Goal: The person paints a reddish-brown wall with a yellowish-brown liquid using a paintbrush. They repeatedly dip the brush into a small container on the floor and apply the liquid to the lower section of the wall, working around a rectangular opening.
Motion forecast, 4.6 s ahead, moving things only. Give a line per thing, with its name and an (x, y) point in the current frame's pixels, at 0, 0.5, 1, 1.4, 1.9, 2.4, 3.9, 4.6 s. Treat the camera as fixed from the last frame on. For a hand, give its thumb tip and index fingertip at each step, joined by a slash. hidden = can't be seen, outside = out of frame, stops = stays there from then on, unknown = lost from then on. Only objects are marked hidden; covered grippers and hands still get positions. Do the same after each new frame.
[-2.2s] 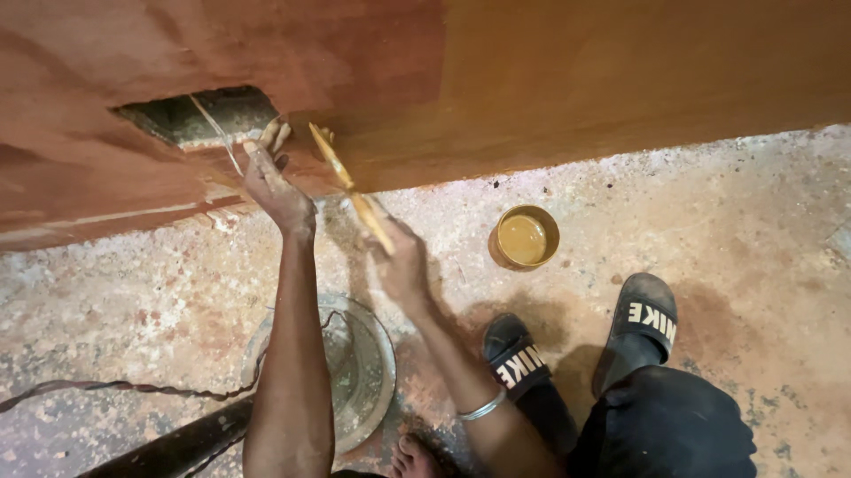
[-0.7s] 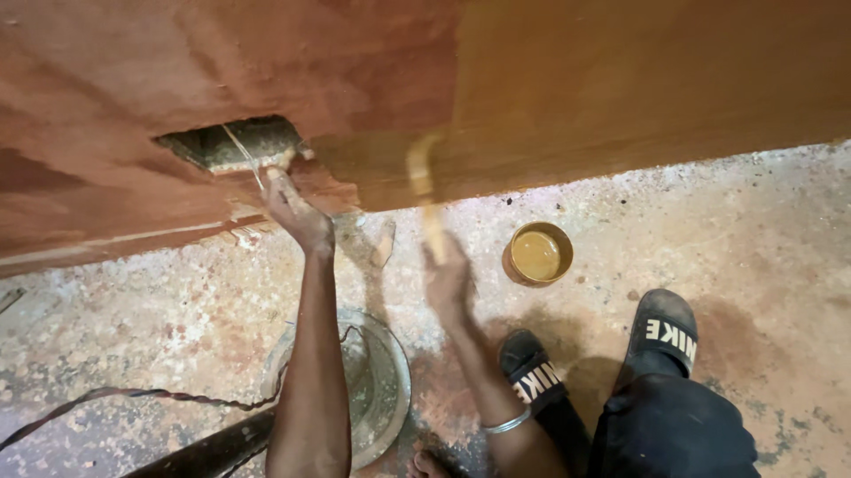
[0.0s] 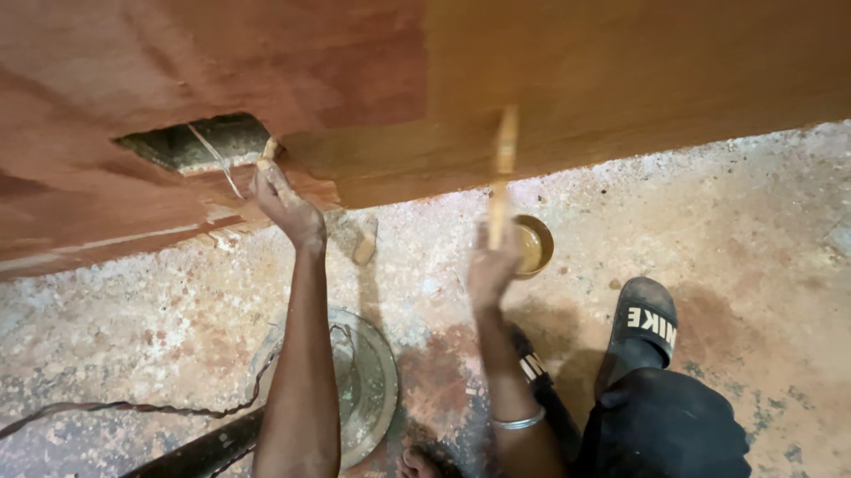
wide wooden-handled paintbrush: (501, 179) (352, 193) (416, 187) (447, 183) (386, 202) (594, 171) (545, 171) (489, 180)
small paint-stained rag: (267, 154) (265, 158) (266, 159) (267, 157) (273, 158) (428, 159) (275, 154) (257, 159)
left hand: (267, 167)/(276, 155) (253, 171)/(270, 149) (259, 168)/(280, 149) (262, 168)/(274, 147) (282, 160)/(284, 152) (428, 148)/(425, 145) (286, 159)/(275, 143) (254, 171)/(264, 150)
right hand: (488, 220)/(493, 209) (372, 237)/(376, 208) (415, 239)/(431, 218) (444, 222)/(459, 210) (411, 251)/(418, 229) (560, 206)/(568, 200) (515, 210)/(527, 201) (470, 225)/(483, 208)

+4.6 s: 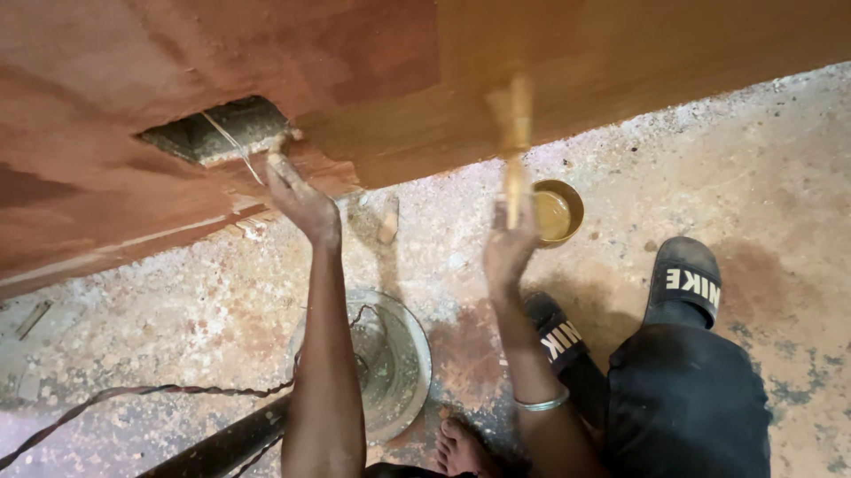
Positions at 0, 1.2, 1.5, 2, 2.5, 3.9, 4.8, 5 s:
wide wooden-handled paintbrush: (516, 153) (605, 197) (579, 189) (542, 211) (546, 213) (561, 202) (563, 204) (572, 201)
small paint-stained rag: (279, 146) (493, 189) (507, 190) (502, 192) (498, 194) hidden hidden (508, 193)
left hand: (277, 158)/(286, 137) (505, 195)/(494, 190) (519, 204)/(510, 196) (522, 208)/(504, 199) (519, 211)/(496, 200) (523, 211)/(495, 203) (522, 210)/(497, 203) (520, 209)/(509, 201)
right hand: (498, 201)/(510, 183) (635, 182)/(629, 185) (567, 201)/(605, 170) (556, 215)/(549, 202) (553, 203)/(547, 188) (570, 197)/(572, 180) (588, 203)/(593, 199) (586, 194)/(607, 194)

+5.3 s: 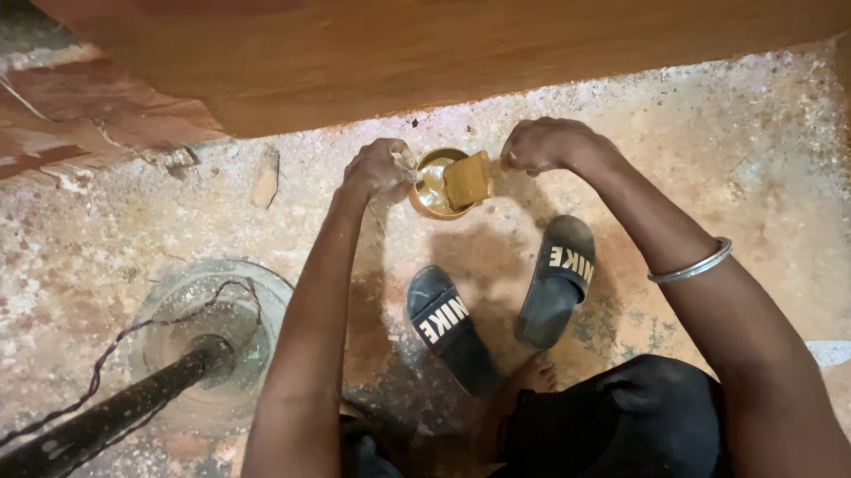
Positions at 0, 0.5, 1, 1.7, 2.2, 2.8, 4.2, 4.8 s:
wide wooden-handled paintbrush: (480, 174) (488, 181) (507, 191) (480, 202) (509, 218) (501, 179) (490, 193) (491, 208)
left hand: (411, 180)/(408, 167) (417, 184)/(409, 171) (417, 184)/(410, 172) (417, 186)/(405, 175) (417, 187)/(399, 176) (414, 191)/(388, 185) (407, 191)/(381, 183) (406, 187)/(378, 177)
right hand: (511, 168)/(516, 173) (500, 180)/(515, 168) (570, 194)/(546, 188) (547, 215)/(490, 193) (577, 240)/(524, 215) (539, 199)/(531, 181) (538, 227)/(520, 188) (549, 236)/(521, 214)

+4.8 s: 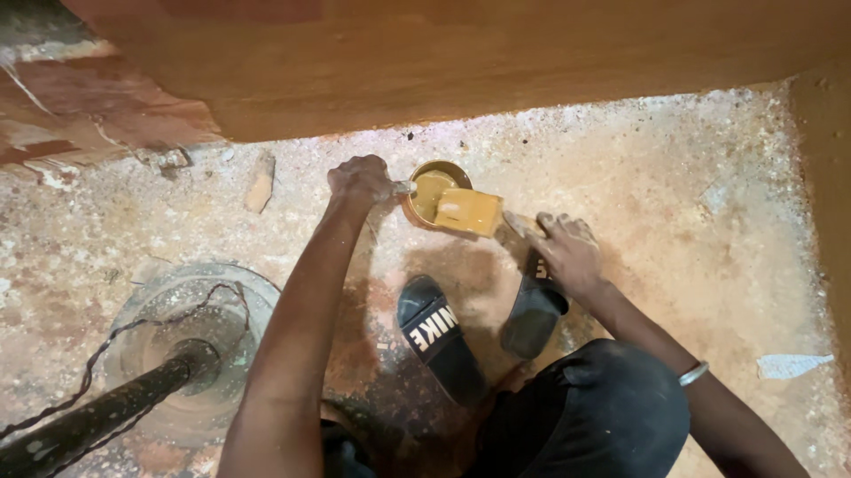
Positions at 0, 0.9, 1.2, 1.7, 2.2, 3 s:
wide wooden-handled paintbrush: (489, 216) (272, 77) (278, 63) (402, 77) (156, 114) (247, 97)
small paint-stained rag: hidden (104, 86) (99, 59) (85, 19) (42, 69) (61, 39)
left hand: (407, 193)/(379, 182) (108, 81)/(101, 82) (95, 60)/(107, 41) (73, 41)/(93, 8) (2, 86)/(44, 55) (45, 67)/(70, 31)
right hand: (544, 246)/(519, 223) (328, 129)/(331, 92) (328, 121)/(334, 88) (380, 145)/(412, 115) (206, 205)/(214, 143) (268, 189)/(282, 144)

